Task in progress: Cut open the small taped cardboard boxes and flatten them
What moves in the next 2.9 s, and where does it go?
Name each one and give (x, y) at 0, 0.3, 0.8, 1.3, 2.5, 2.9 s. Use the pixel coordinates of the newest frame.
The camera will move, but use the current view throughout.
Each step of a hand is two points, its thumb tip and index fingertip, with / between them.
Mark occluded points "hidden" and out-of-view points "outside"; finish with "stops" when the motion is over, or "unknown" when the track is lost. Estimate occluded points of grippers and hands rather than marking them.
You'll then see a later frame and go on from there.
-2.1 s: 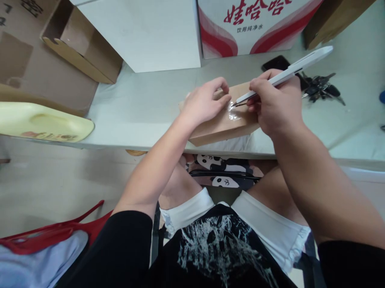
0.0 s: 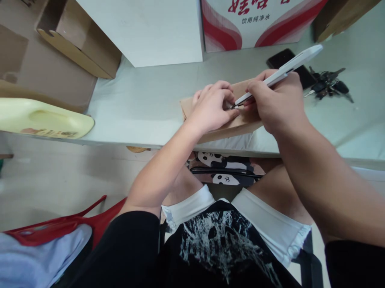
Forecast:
white utility knife: (279, 75) (308, 72) (277, 77) (272, 75) (271, 107) hidden
small taped cardboard box: (227, 115) (231, 113) (228, 115) (225, 115) (236, 112) (230, 113)
left hand: (236, 112)/(234, 109) (236, 112)/(234, 110) (235, 113)/(235, 108) (234, 113)/(235, 109) (221, 144)/(221, 110) (206, 142)/(203, 113)
right hand: (247, 85)/(248, 93) (266, 80)/(273, 87) (244, 90)/(247, 95) (242, 88)/(247, 95) (274, 110)/(281, 100) (273, 131)/(269, 98)

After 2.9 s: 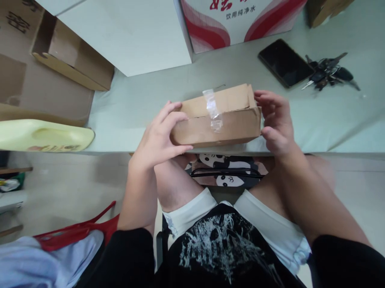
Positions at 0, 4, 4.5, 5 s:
small taped cardboard box: (217, 118) (215, 75) (209, 73) (214, 85)
left hand: (195, 149)/(190, 119) (195, 138)/(178, 96) (186, 111)/(171, 96) (162, 102)/(170, 103)

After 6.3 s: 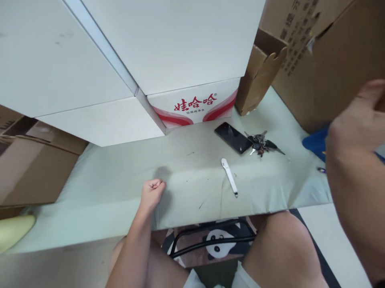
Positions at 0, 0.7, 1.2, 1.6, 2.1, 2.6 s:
small taped cardboard box: (355, 52) (287, 68) (288, 67) (275, 87) stops
left hand: (166, 184)/(153, 192) (168, 180)/(155, 188) (169, 181)/(156, 188) (161, 188)/(151, 195) (85, 194)/(80, 199) (23, 192)/outside
right hand: (364, 94)/(378, 67) (268, 88)/(273, 86) (262, 108)/(280, 89) (254, 131)/(259, 121) (155, 197)/(156, 191) (158, 195)/(160, 193)

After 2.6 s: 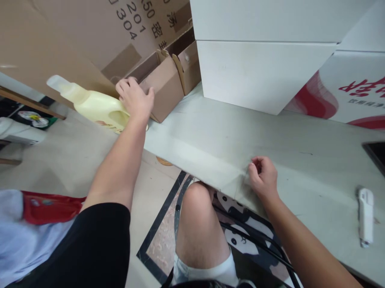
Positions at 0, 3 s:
small taped cardboard box: (156, 86) (326, 150)
left hand: (154, 97)/(141, 87) (315, 170)/(336, 135)
right hand: (250, 164)/(251, 164) (374, 210)/outside

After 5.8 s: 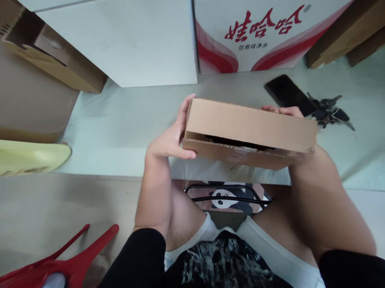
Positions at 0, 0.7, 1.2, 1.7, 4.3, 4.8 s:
white utility knife: hidden hidden (277, 155) (277, 155) (277, 155) (334, 116)
small taped cardboard box: (248, 134) (242, 133) (235, 118) (238, 116) (234, 117) (234, 117)
left hand: (194, 164)/(204, 100) (190, 135)/(196, 102) (194, 118)/(204, 106) (183, 95)/(203, 91) (226, 129)/(230, 111) (224, 130)/(229, 112)

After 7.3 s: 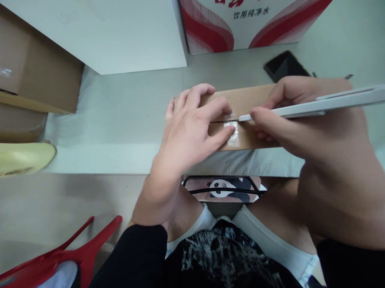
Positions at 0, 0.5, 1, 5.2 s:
white utility knife: (316, 106) (369, 77) hidden hidden
small taped cardboard box: (235, 119) (243, 114) (240, 120) (235, 57)
left hand: (230, 128)/(227, 116) (226, 132)/(222, 92) (203, 127)/(199, 89) (200, 100)/(174, 75)
right hand: (248, 117)/(265, 122) (317, 87)/(338, 81) unknown

